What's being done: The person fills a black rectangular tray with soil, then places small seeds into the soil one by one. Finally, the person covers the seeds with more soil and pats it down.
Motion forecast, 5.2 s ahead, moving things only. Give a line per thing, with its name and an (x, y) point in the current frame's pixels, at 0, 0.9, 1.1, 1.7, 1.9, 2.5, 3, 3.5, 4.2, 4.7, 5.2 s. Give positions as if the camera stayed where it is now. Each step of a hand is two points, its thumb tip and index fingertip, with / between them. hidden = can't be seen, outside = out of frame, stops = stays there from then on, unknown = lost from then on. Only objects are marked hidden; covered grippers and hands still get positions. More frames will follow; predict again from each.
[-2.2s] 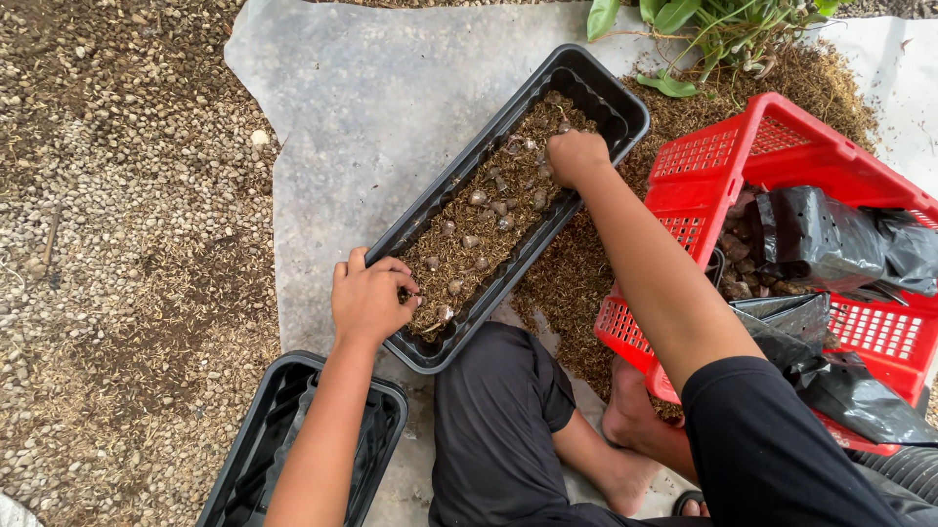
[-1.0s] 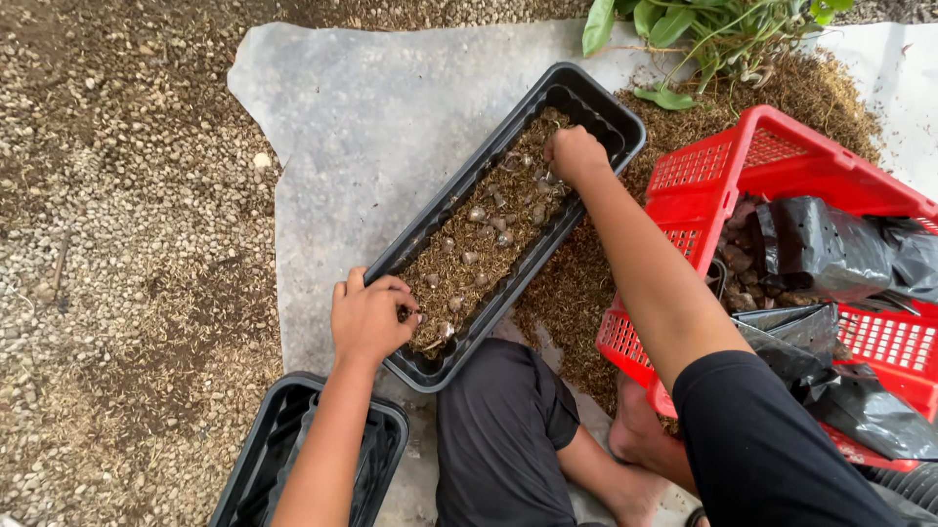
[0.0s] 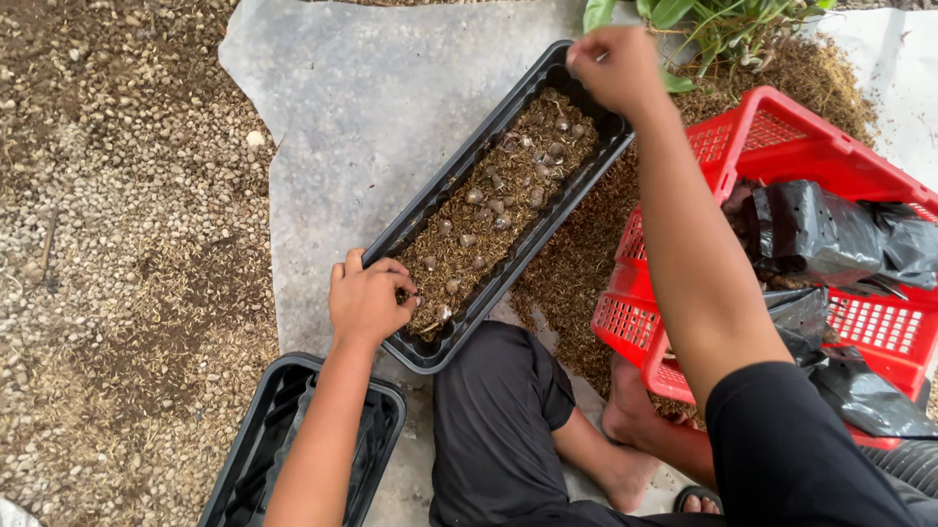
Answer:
left hand: (415, 297)/(412, 294) (408, 300)/(407, 297) (408, 301)/(407, 296) (407, 299)/(406, 296) (410, 299)/(408, 296) (435, 284)/(428, 249) (445, 294)/(436, 250) (417, 297)/(419, 251) (431, 302)/(425, 249) (435, 297)/(426, 247) (435, 304)/(428, 255)
right hand: (572, 56)/(568, 60) (490, 215)/(482, 206) (490, 246)/(482, 246) (498, 231)/(495, 235) (508, 209)/(501, 207) (684, 214)/(683, 211) (700, 269)/(692, 267) (684, 258)/(700, 252) (687, 251)/(695, 269) (681, 255)/(688, 241) (737, 245)/(731, 238)

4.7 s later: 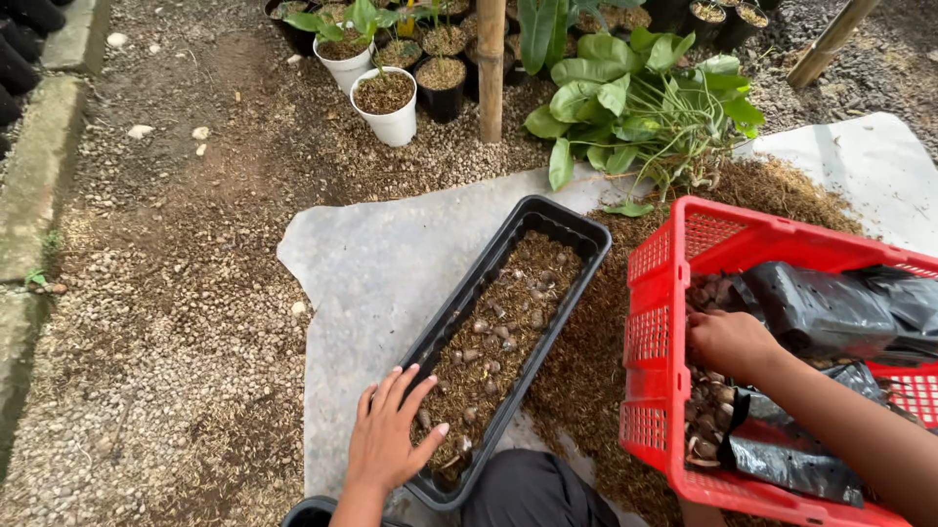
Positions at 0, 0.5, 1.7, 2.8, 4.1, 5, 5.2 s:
right hand: (691, 357)/(694, 343) (712, 330)/(707, 325) (465, 397)/(454, 378) (594, 328)/(595, 324) (607, 335)/(609, 328) (505, 379)/(504, 376) (511, 371)/(491, 365)

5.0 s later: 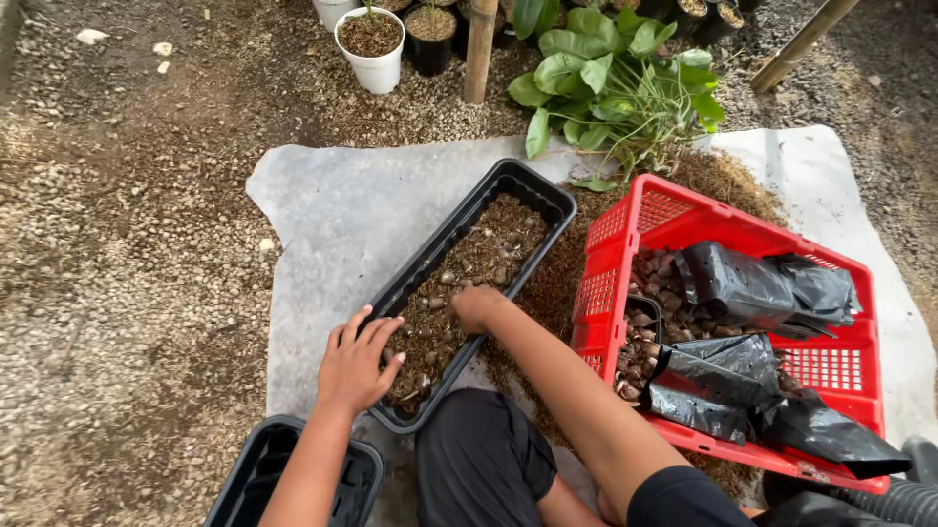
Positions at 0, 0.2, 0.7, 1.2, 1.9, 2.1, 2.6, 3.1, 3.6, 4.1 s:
left hand: (403, 352)/(401, 321) (401, 350)/(400, 314) (403, 350)/(401, 313) (550, 365)/(564, 326) (597, 377)/(614, 341) (578, 373)/(590, 336) (386, 337)/(380, 308) (388, 336)/(388, 315) (361, 313)/(360, 298) (382, 357)/(389, 357)
right hand: (466, 321)/(466, 319) (473, 313)/(454, 308) (593, 247)/(585, 235) (621, 327)/(621, 322) (623, 338)/(619, 324) (629, 328)/(628, 324) (562, 305)/(550, 294) (412, 340)/(403, 339) (393, 339)/(402, 337) (401, 342)/(390, 331)

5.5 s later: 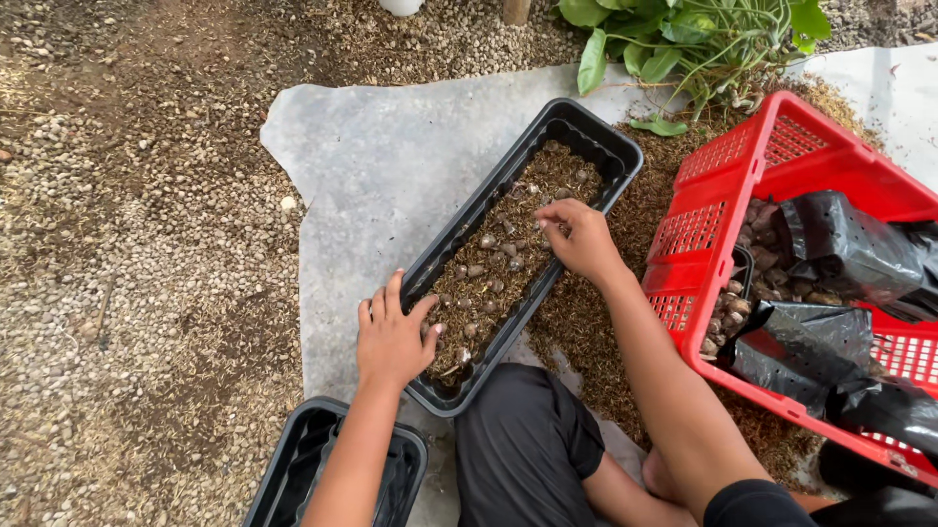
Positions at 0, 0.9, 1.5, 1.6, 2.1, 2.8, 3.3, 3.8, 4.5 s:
red plastic crate: (806, 290) (821, 281) stops
handful of soil: hidden hidden hidden hidden hidden (452, 269) (428, 315) hidden hidden
left hand: (439, 325)/(433, 301) (423, 317)/(428, 282) (425, 317)/(426, 285) (423, 319)/(427, 288) (415, 315)/(427, 287) (386, 296)/(391, 276) (391, 295)/(396, 276) (401, 298)/(399, 282) (421, 320)/(421, 292)
right hand: (543, 222)/(535, 217) (592, 237)/(616, 215) (539, 291)/(584, 244) (542, 292)/(579, 248) (558, 296)/(568, 267) (430, 293)/(443, 258) (426, 335)/(424, 302) (509, 265)/(518, 220) (756, 225)/(762, 221)

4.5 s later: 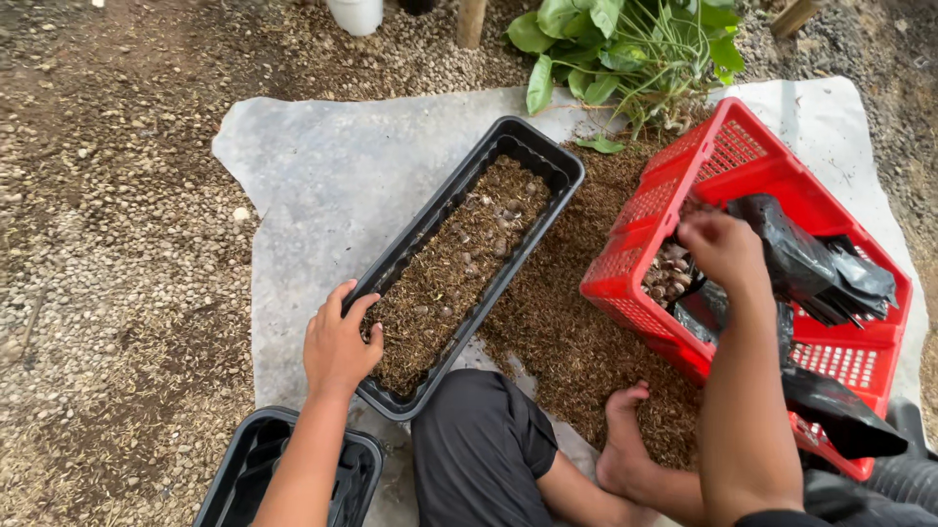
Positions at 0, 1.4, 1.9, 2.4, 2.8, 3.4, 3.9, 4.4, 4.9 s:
small brown seed: hidden hidden hidden hidden hidden (680, 237) (452, 318) (432, 324) hidden
right hand: (679, 231)/(685, 229) (477, 263)/(488, 234) (575, 275)/(583, 267) (649, 266)/(643, 250) (638, 295)/(625, 255) (680, 247)/(684, 238) (449, 321)/(449, 313) (434, 327)/(429, 321) (430, 331)/(428, 330)

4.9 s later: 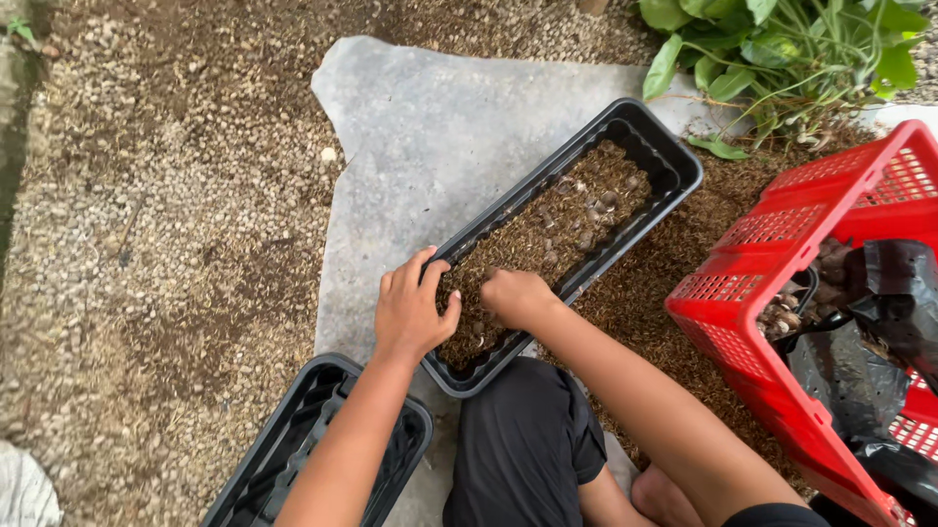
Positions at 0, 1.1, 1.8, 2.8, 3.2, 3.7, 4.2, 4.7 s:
small brown seed: hidden hidden hidden hidden (761, 322) (812, 180) (618, 162) (620, 163)
left hand: (454, 294)/(446, 268) (456, 304)/(452, 274) (474, 339)/(464, 272) (470, 325)/(459, 275) (469, 323)/(453, 275) (477, 319)/(461, 276) stops
right hand: (499, 313)/(497, 312) (558, 241)/(547, 225) (562, 231)/(562, 205) (786, 326)/(763, 306) (759, 328)/(751, 318) (820, 178)/(801, 180) (631, 181)/(619, 168) (589, 325)/(615, 298)

